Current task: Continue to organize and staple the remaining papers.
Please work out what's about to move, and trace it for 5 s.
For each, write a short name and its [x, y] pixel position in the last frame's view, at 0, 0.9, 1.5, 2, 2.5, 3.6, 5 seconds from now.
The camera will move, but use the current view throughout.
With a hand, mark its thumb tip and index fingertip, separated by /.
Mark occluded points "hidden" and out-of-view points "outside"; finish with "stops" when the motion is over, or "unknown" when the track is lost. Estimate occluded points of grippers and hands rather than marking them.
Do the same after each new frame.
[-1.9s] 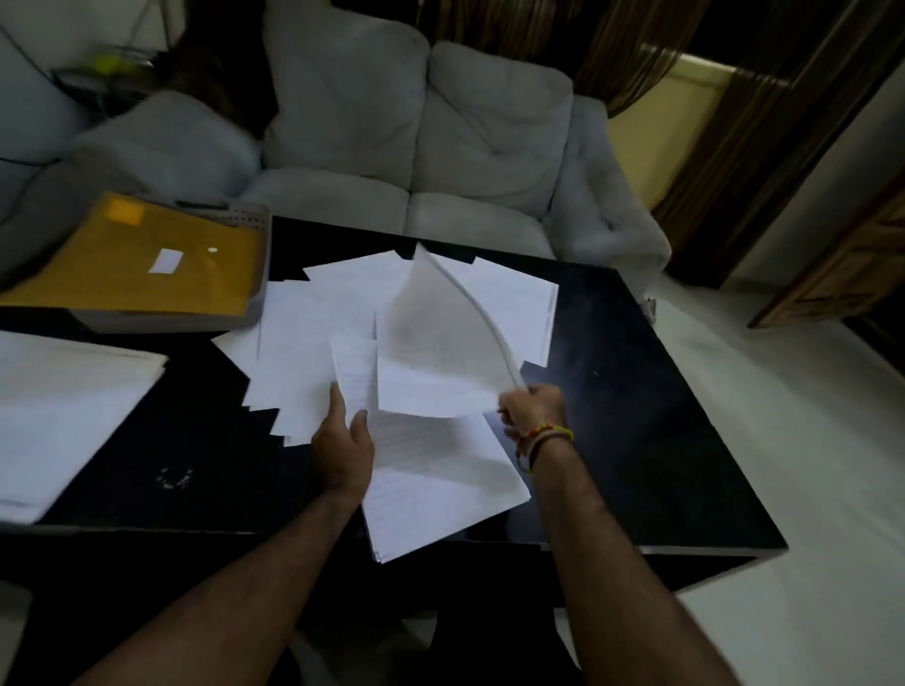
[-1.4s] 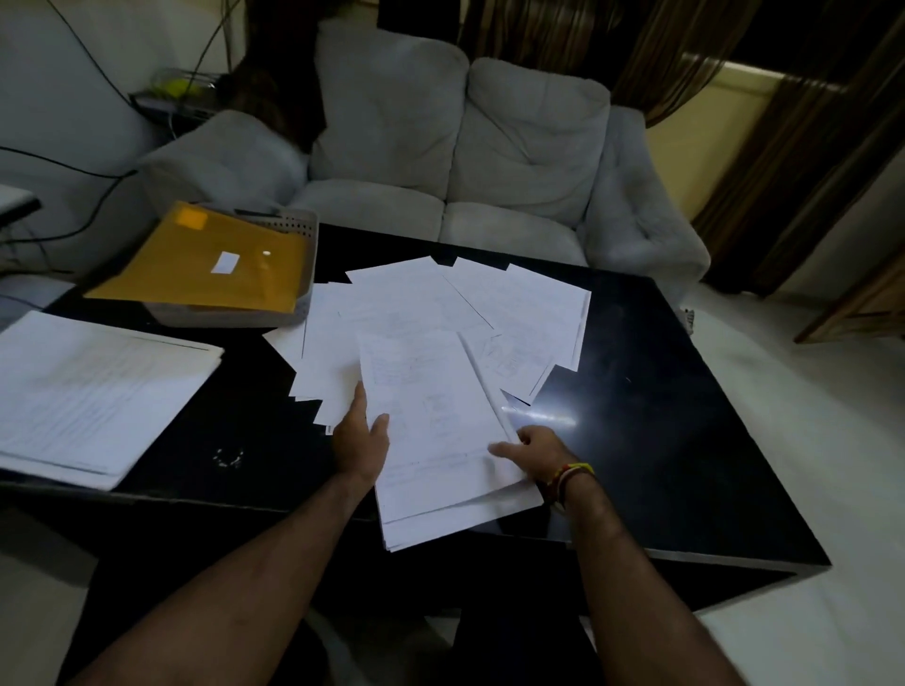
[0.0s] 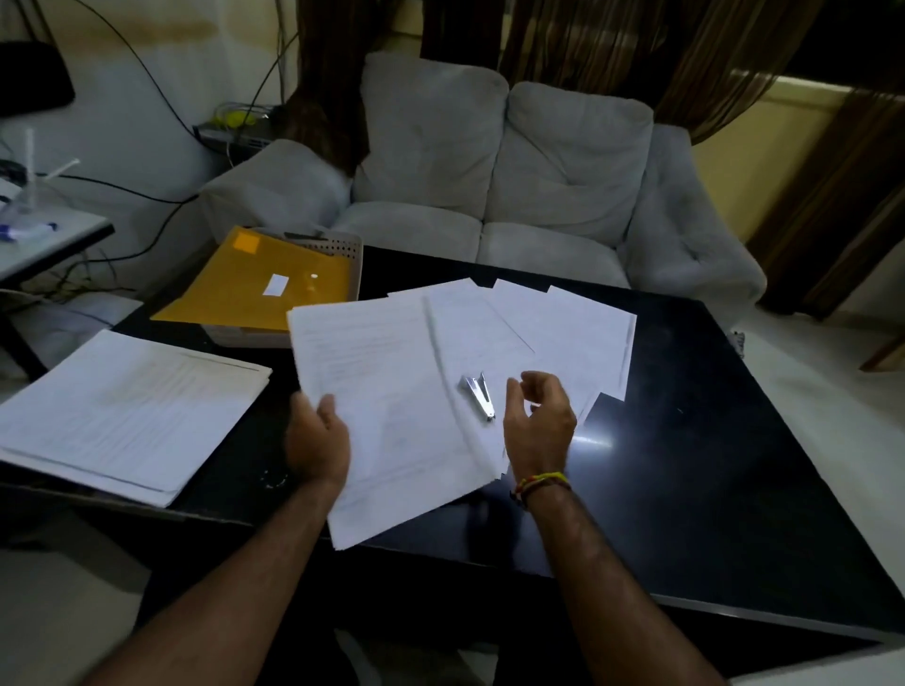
stack of handwritten papers: [392, 410] [367, 435] [396, 449] [400, 453] [397, 445] [397, 453] [516, 443]
white handwritten sheet: hidden [444, 359] [476, 364] [456, 347] [500, 301] [402, 445] hidden
white sheet with diagrams: hidden hidden hidden hidden hidden [503, 381] [587, 323]
left hand: [326, 398]/[317, 405] [304, 413]/[295, 426] [335, 420]/[323, 431] [340, 422]/[330, 429] [335, 418]/[326, 425] [331, 415]/[327, 414] [459, 394]/[455, 394]
right hand: [513, 380]/[522, 377] [441, 396]/[460, 383] [480, 387]/[519, 373] [496, 377]/[521, 373] [518, 287]/[524, 291] [463, 426]/[468, 425] [605, 363]/[606, 365]

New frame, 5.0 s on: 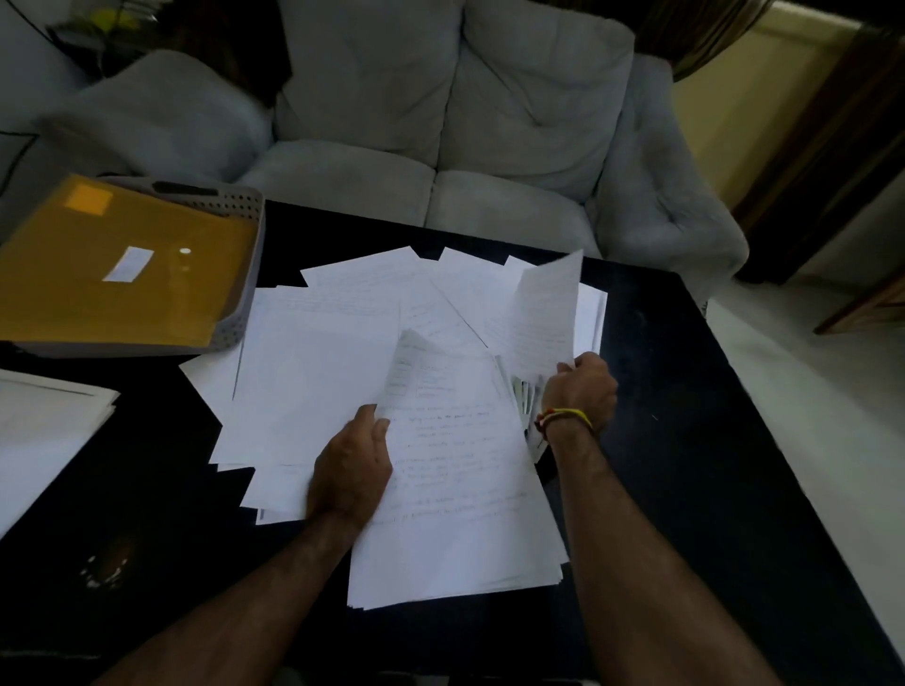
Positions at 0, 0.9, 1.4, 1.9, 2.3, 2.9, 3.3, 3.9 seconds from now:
silver stapler: [526, 400] [526, 400] [526, 400] [526, 400] [513, 399] [599, 496] [595, 508] [595, 508]
stack of handwritten papers: [452, 481] [349, 565] [346, 509] [352, 502] [369, 490] [373, 508] [353, 516] [315, 517]
white sheet with diagrams: [544, 318] [337, 416] [348, 498] hidden hidden hidden hidden hidden
left hand: [378, 420]/[375, 417] [260, 459]/[255, 458] [260, 472]/[241, 422] [269, 478]/[230, 429] [283, 480]/[254, 426] [289, 487]/[261, 432] [260, 481]/[224, 419] [232, 487]/[227, 438]
right hand: [564, 369]/[566, 371] [411, 421]/[423, 437] [397, 452]/[425, 440] [454, 441]/[475, 435] [519, 421]/[533, 411] [591, 508]/[613, 526] [492, 428]/[509, 423] [368, 365]/[400, 357]

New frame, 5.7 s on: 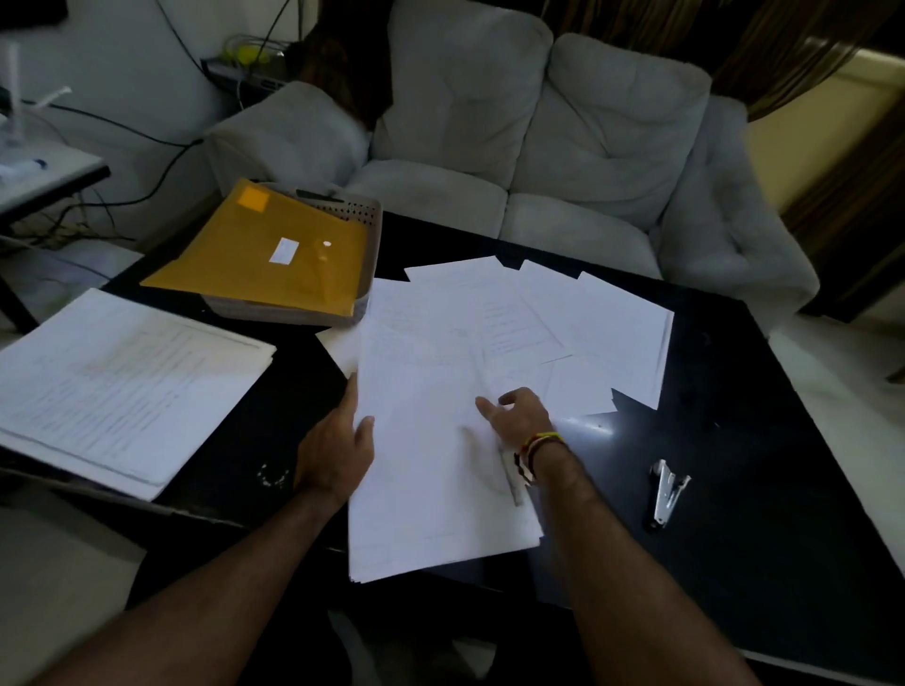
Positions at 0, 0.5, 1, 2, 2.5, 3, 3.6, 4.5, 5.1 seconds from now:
stack of handwritten papers: [431, 460] [482, 451] [525, 443] [467, 445] [513, 349] [501, 382] [493, 375] [458, 493] [447, 521]
white sheet with margin line: [625, 332] [625, 332] [624, 324] [458, 409] hidden hidden hidden hidden hidden
white handwritten sheet: hidden hidden hidden hidden hidden hidden hidden [571, 339] [541, 409]

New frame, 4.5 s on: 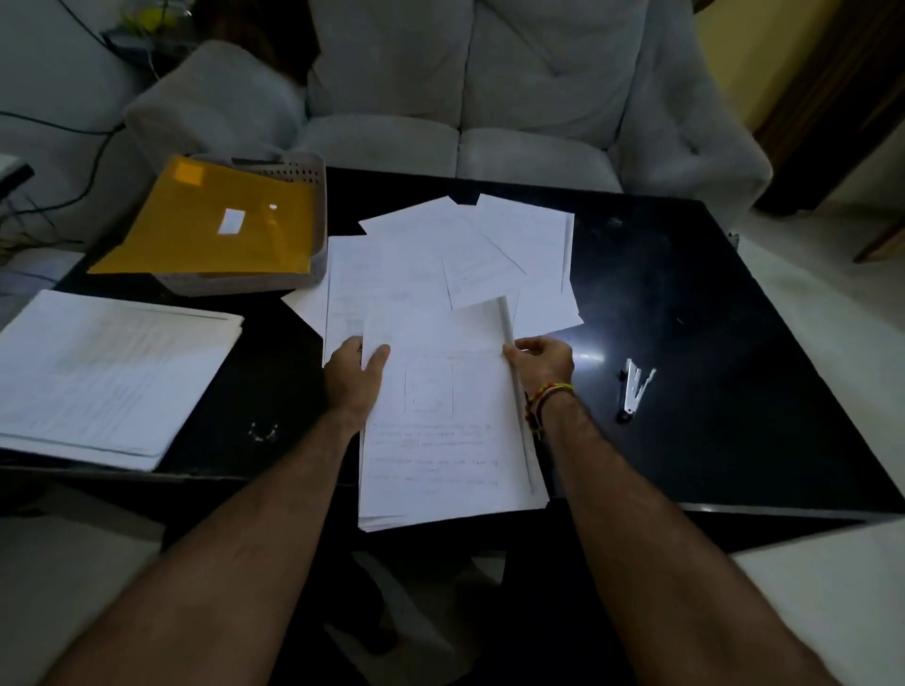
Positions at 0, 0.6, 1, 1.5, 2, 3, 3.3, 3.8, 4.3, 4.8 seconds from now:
stack of handwritten papers: [444, 417] [437, 443] [448, 427] [441, 460] [443, 438] [456, 439] [446, 443] [439, 456] [440, 423] [448, 360]
white handwritten sheet: [530, 255] [511, 327] [492, 338] [436, 355] [444, 391] [458, 375] [503, 346] [451, 364] [439, 398] hidden
left hand: [385, 349]/[379, 351] [365, 344]/[366, 320] [367, 340]/[371, 331] [375, 350]/[367, 329] [374, 356]/[372, 328] [369, 338]/[375, 352] [350, 331]/[377, 344] [368, 337]/[380, 343] [382, 353]/[378, 343] [384, 307]/[389, 290]
right hand: [504, 346]/[512, 346] [591, 269]/[582, 276] [513, 344]/[508, 334] [369, 410]/[387, 420] [513, 347]/[513, 340] [511, 322]/[505, 317] [498, 264]/[498, 271] [396, 394]/[387, 399] [464, 343]/[473, 320] [510, 282]/[513, 291]

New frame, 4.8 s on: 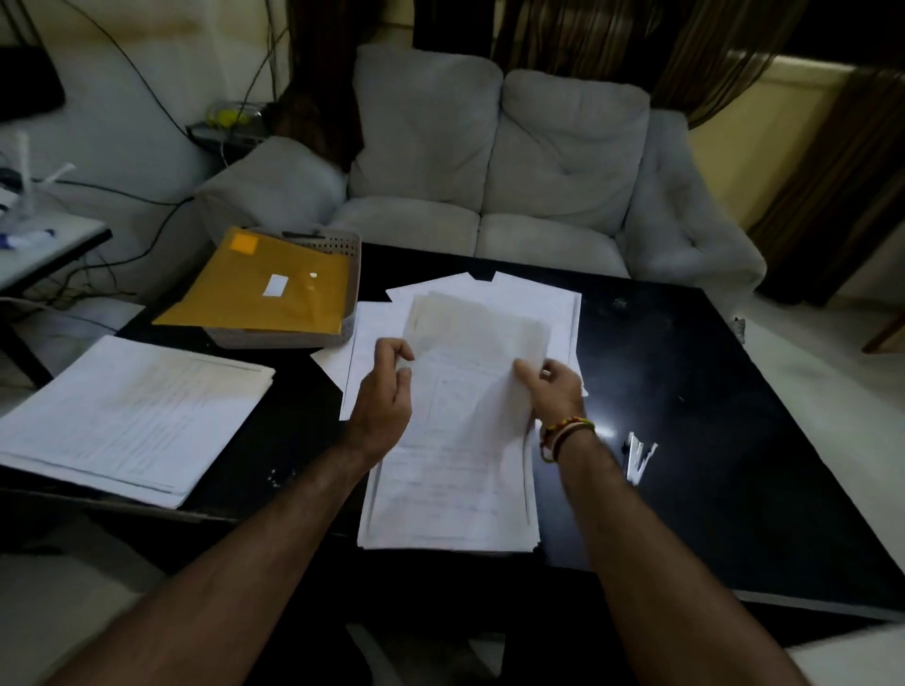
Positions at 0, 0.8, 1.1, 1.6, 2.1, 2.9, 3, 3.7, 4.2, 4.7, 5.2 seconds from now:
silver stapler: [636, 458] [636, 458] [636, 458] [636, 458] [636, 458] [470, 393] [477, 395] [447, 397] [438, 397] [441, 393] [483, 417]
stack of handwritten papers: [460, 424] [461, 370] [463, 349] [459, 351] [454, 463] [438, 533] [436, 530] [450, 538] [448, 545] [444, 552] [441, 549]
left hand: [406, 373]/[413, 358] [411, 298]/[382, 253] [404, 303]/[400, 300] [413, 322]/[404, 319] [404, 392]/[395, 393] [422, 430]/[411, 435] [423, 428]/[414, 432] [432, 407]/[428, 419] [435, 410]/[428, 418] [431, 409]/[427, 418] [432, 409]/[429, 405]
right hand: [518, 358]/[521, 365] [523, 301]/[569, 267] [500, 313]/[516, 317] [501, 334]/[504, 350] [574, 405]/[603, 408] [450, 411]/[461, 395] [455, 405]/[468, 404] [430, 418]/[444, 392] [427, 412]/[437, 396] [426, 404]/[436, 396] [464, 418]/[482, 412]

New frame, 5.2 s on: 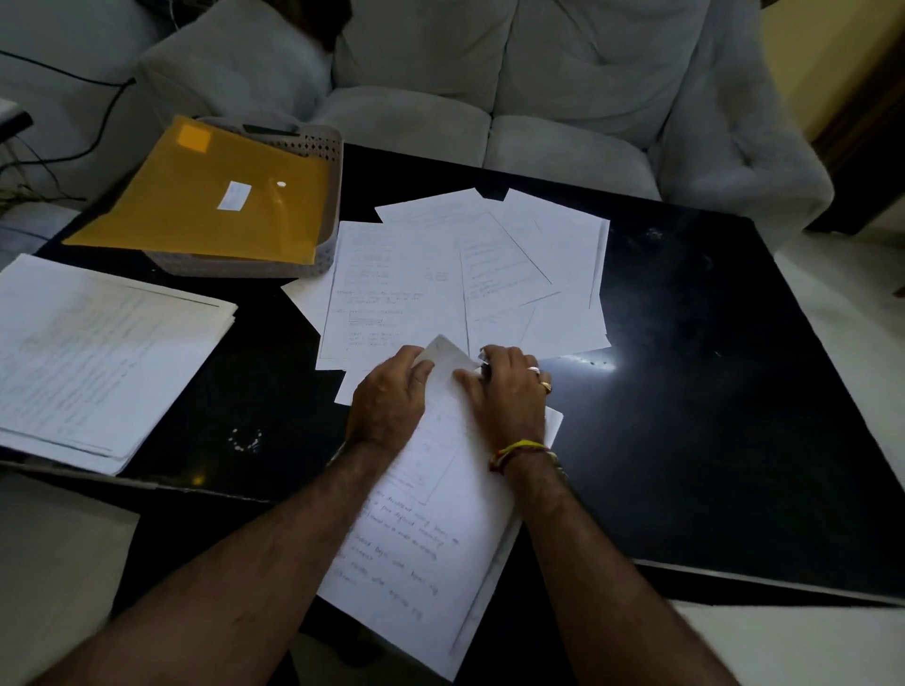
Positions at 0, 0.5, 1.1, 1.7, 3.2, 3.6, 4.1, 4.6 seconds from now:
silver stapler: [486, 371] [529, 366] [638, 423] [656, 445] stops
stack of handwritten papers: [431, 509] [426, 494] [449, 490] [375, 355] [86, 366] stops
white handwritten sheet: [396, 287] [396, 287] [396, 287] [396, 287] [396, 287] [396, 287] [407, 285] [423, 341]
left hand: [424, 359]/[421, 353] [426, 367]/[419, 355] [431, 387]/[423, 378] [224, 302]/[211, 302] [155, 324]/[132, 300] [374, 349]/[365, 340] [382, 343]/[357, 321] [379, 342]/[365, 333]
right hand: [463, 368]/[484, 360] [497, 363]/[527, 351] [604, 413]/[644, 417] [426, 390]/[445, 394] [255, 345]/[281, 313] [433, 336]/[478, 329] [472, 330]/[473, 334] [551, 313]/[556, 326]

